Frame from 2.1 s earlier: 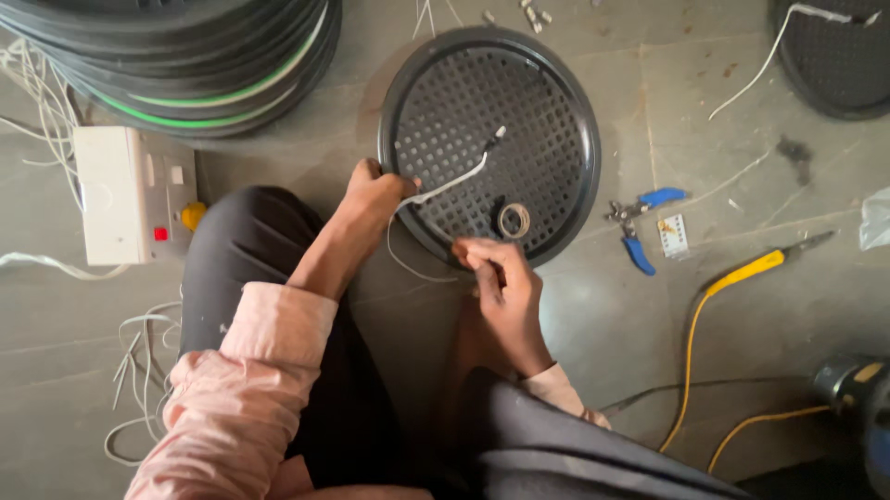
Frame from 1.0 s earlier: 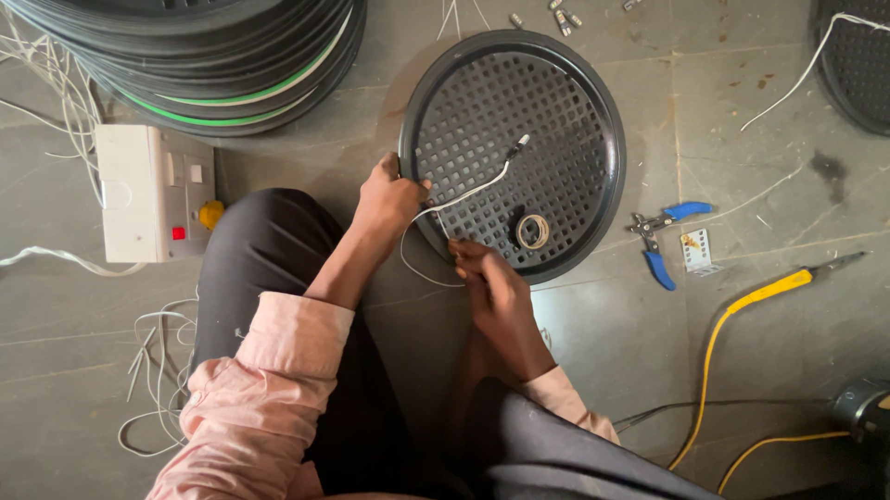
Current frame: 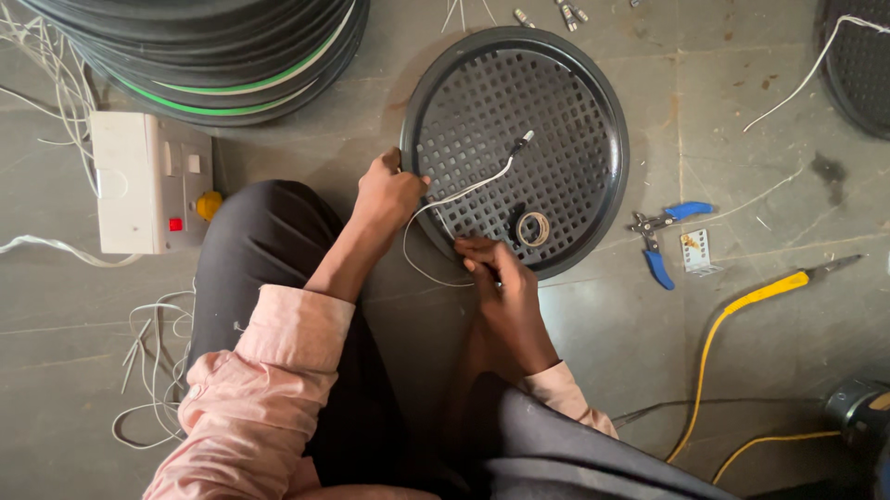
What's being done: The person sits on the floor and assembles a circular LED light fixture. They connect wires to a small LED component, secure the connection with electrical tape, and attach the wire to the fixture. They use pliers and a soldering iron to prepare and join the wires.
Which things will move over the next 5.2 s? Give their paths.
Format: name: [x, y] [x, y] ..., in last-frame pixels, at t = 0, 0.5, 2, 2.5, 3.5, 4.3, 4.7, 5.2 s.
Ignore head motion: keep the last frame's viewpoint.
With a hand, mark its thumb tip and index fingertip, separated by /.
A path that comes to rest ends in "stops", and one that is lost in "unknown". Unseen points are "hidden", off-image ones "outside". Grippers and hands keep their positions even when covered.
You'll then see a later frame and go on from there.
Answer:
white wire with LED bulb: [462, 194] [461, 191] [488, 187] [488, 186] [494, 186] [503, 173] [492, 178] [506, 168]
white zip tie: [444, 224] [427, 196] [463, 212] [464, 214] [466, 213] [455, 204] [459, 201] hidden
left hand: [423, 178]/[411, 163] [417, 175]/[399, 163] [436, 202]/[442, 190] [438, 205]/[443, 193] [437, 212]/[439, 192] [430, 209]/[441, 195] [425, 212]/[439, 190] [432, 204]/[436, 194]
right hand: [470, 261]/[468, 252] [450, 232]/[450, 225] [458, 210]/[463, 208] [456, 211]/[460, 206] [455, 208]/[460, 201] [464, 203]/[455, 191] [469, 209]/[463, 193] [458, 182]/[460, 176]

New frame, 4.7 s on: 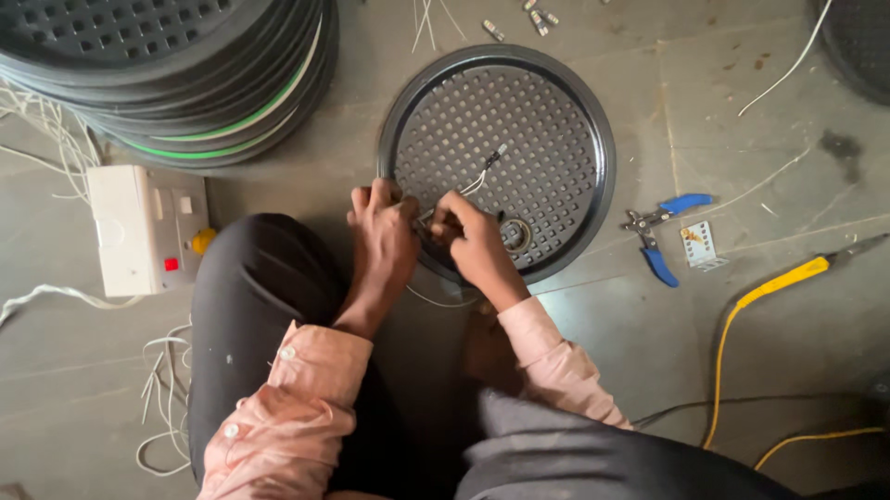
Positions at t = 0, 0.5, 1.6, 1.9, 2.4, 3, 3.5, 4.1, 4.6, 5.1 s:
round black perforated fixture plate: [496, 165] [496, 165] [496, 165] [496, 165] [507, 164] [504, 168] [508, 157] [517, 155] [565, 146] [556, 136]
white wire with LED bulb: [470, 187] [484, 177] [459, 193] [464, 191] [454, 199] [448, 203] [461, 189] [489, 199] [558, 207] [538, 193]
white zip tie: [424, 217] hidden [426, 209] [433, 210] [455, 203] stops
left hand: [407, 226]/[418, 204] [415, 218]/[417, 208] [419, 222]/[416, 200] [420, 228]/[418, 207] [416, 241]/[390, 216] [409, 226]/[392, 207] [393, 190]/[415, 192] [454, 222]/[457, 200] [546, 212]/[550, 185] [528, 187]/[485, 161]
right hand: [447, 221]/[438, 206] [435, 195]/[435, 189] [529, 177]/[511, 154] [510, 181]/[512, 172] [503, 192]/[494, 178] [499, 195]/[495, 185] [514, 184]/[514, 167] [553, 168]/[557, 150] [618, 147]/[606, 126] [616, 143]/[603, 126]

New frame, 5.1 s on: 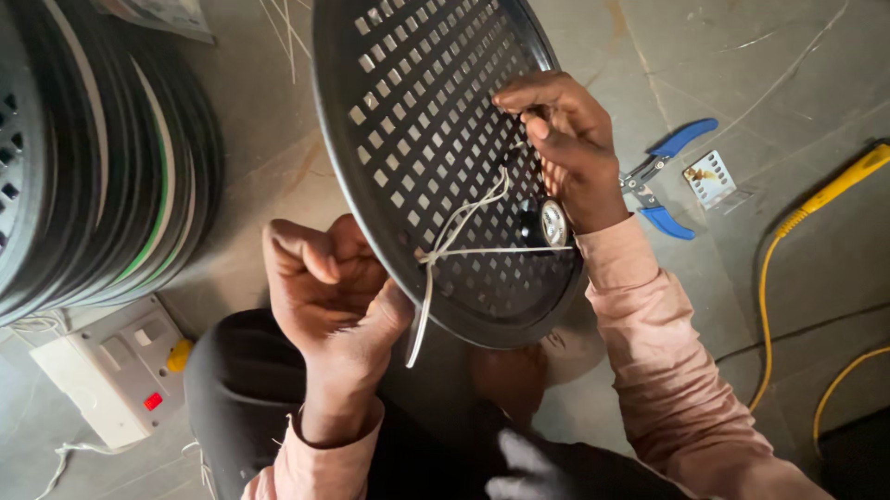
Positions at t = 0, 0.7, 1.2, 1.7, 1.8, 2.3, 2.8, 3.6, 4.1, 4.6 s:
round black perforated fixture plate: [448, 150] [436, 163] [436, 168] [434, 168] [436, 168] [459, 151] [446, 171] stops
white wire with LED bulb: [453, 225] [432, 222] [422, 229] [413, 227] [408, 225] [399, 258] [433, 224] [349, 303] [297, 267] [310, 264]
roll of black electrical tape: [549, 225] hidden hidden [551, 106] [548, 104] stops
white zip tie: [291, 42] [291, 42] [291, 42] [291, 42] [291, 42] [291, 42] [291, 42] [291, 42] [291, 42] outside
left hand: [404, 280]/[334, 272] [361, 276]/[287, 279] [362, 277]/[308, 284] [352, 296]/[311, 291] [355, 296]/[314, 289] [364, 275]/[348, 250] [420, 264]/[426, 233] [445, 207]/[446, 179] [439, 192]/[434, 190] [445, 178]/[437, 178]
right hand: [534, 126]/[513, 104] [497, 189]/[478, 160] [476, 204]/[473, 186] [475, 191]/[459, 185] [482, 187]/[454, 184] [473, 193]/[449, 193] [484, 177]/[465, 164] [496, 179]/[463, 160] outside [382, 16]/[374, 3]

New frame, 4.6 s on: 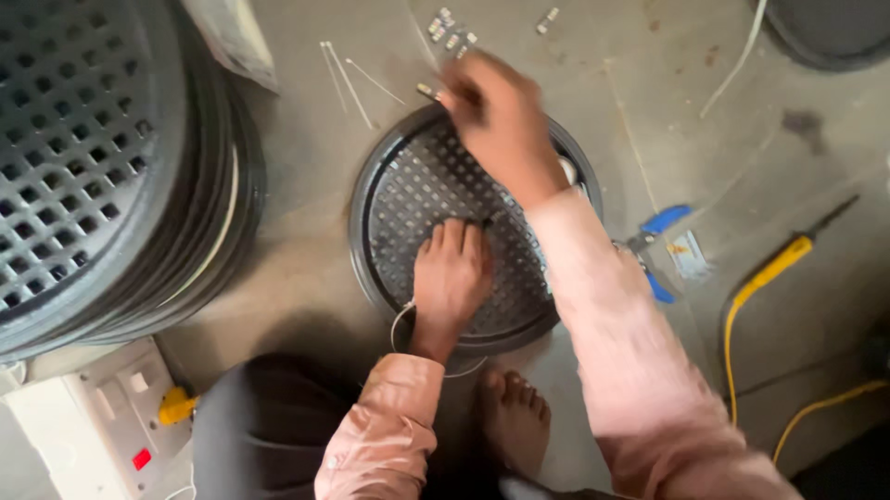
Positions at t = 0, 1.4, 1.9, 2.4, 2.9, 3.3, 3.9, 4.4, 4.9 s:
round black perforated fixture plate: [473, 228] [481, 237] [474, 235] [482, 232] [487, 225] [501, 228] stops
white wire with LED bulb: [398, 319] [438, 380] stops
white zip tie: [423, 42] [532, 253] [529, 257] [535, 255] [517, 239] [520, 233] [532, 222] stops
left hand: [482, 241]/[475, 240] [379, 176]/[404, 182] [380, 183]/[417, 184] [371, 183]/[420, 193] [388, 176]/[368, 182] [494, 217]/[505, 207] [512, 220]/[532, 215] stops
right hand: [455, 105]/[453, 95] [561, 276]/[557, 272] [561, 279]/[555, 278] [566, 277]/[559, 273] [533, 254]/[533, 248] [531, 242]/[536, 233] [536, 234]/[547, 225] [535, 232]/[554, 227] [533, 228]/[539, 227]

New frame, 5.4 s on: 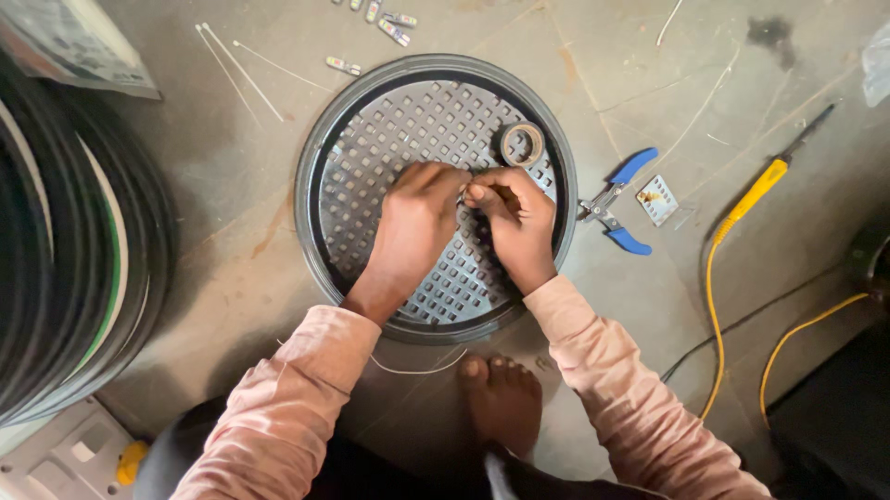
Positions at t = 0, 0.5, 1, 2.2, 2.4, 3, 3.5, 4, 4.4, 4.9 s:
white zip tie: [464, 189] [469, 185] [468, 189] [460, 191] [457, 191] [443, 189] [448, 197] [460, 199] [460, 187] [469, 193]
left hand: [449, 192]/[464, 176] [451, 192]/[464, 175] [450, 194]/[466, 178] [447, 195]/[456, 179] [443, 206]/[457, 172] [440, 213]/[446, 191] [445, 215]/[437, 208] [447, 215]/[438, 210] [449, 219]/[440, 219] [451, 222]/[443, 221]
right hand: [475, 188]/[477, 186] [475, 193]/[478, 187] [475, 196]/[478, 190] [468, 190]/[471, 183] [470, 189]/[473, 183] [480, 197]/[458, 182] [474, 179]/[478, 178] [482, 191]/[487, 194] [473, 176]/[474, 154] [482, 186]/[477, 181]

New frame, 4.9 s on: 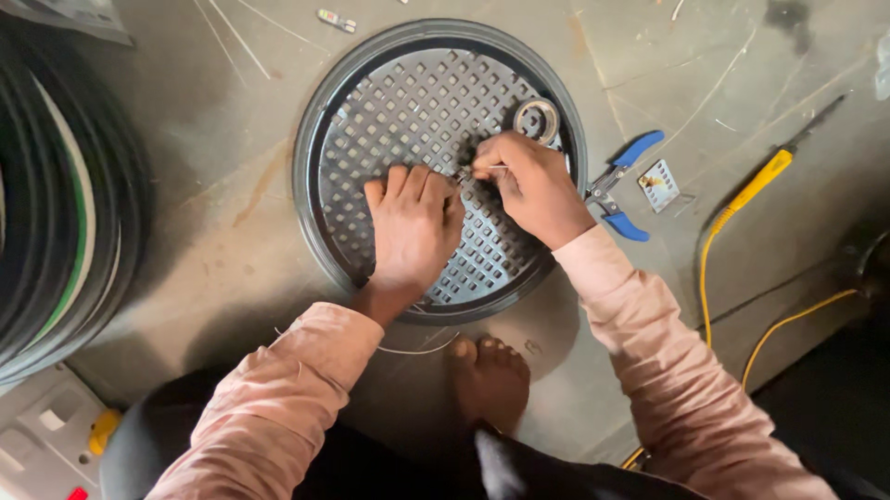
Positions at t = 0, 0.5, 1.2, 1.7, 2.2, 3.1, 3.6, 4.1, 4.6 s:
round black perforated fixture plate: [439, 171] [439, 171] [439, 171] [439, 171] [439, 171] [438, 144] [440, 152] [437, 143] [436, 152]
white zip tie: [278, 25] [278, 25] [278, 25] [410, 145] [514, 240] [498, 232] [496, 234] [482, 223] [425, 193]
left hand: [457, 201]/[449, 199] [456, 194]/[448, 192] [388, 210]/[384, 198] [323, 233]/[308, 228] [423, 233]/[424, 208] [329, 178]/[376, 163] [339, 179]/[390, 166] [333, 178]/[376, 166] [333, 208]/[301, 212]
right hand: [491, 164]/[487, 158] [486, 152]/[485, 149] [342, 81]/[333, 72] outside [567, 231]/[570, 228] [546, 242]/[549, 239] [540, 241]/[544, 238] [516, 231]/[520, 228] [454, 212]/[458, 206]

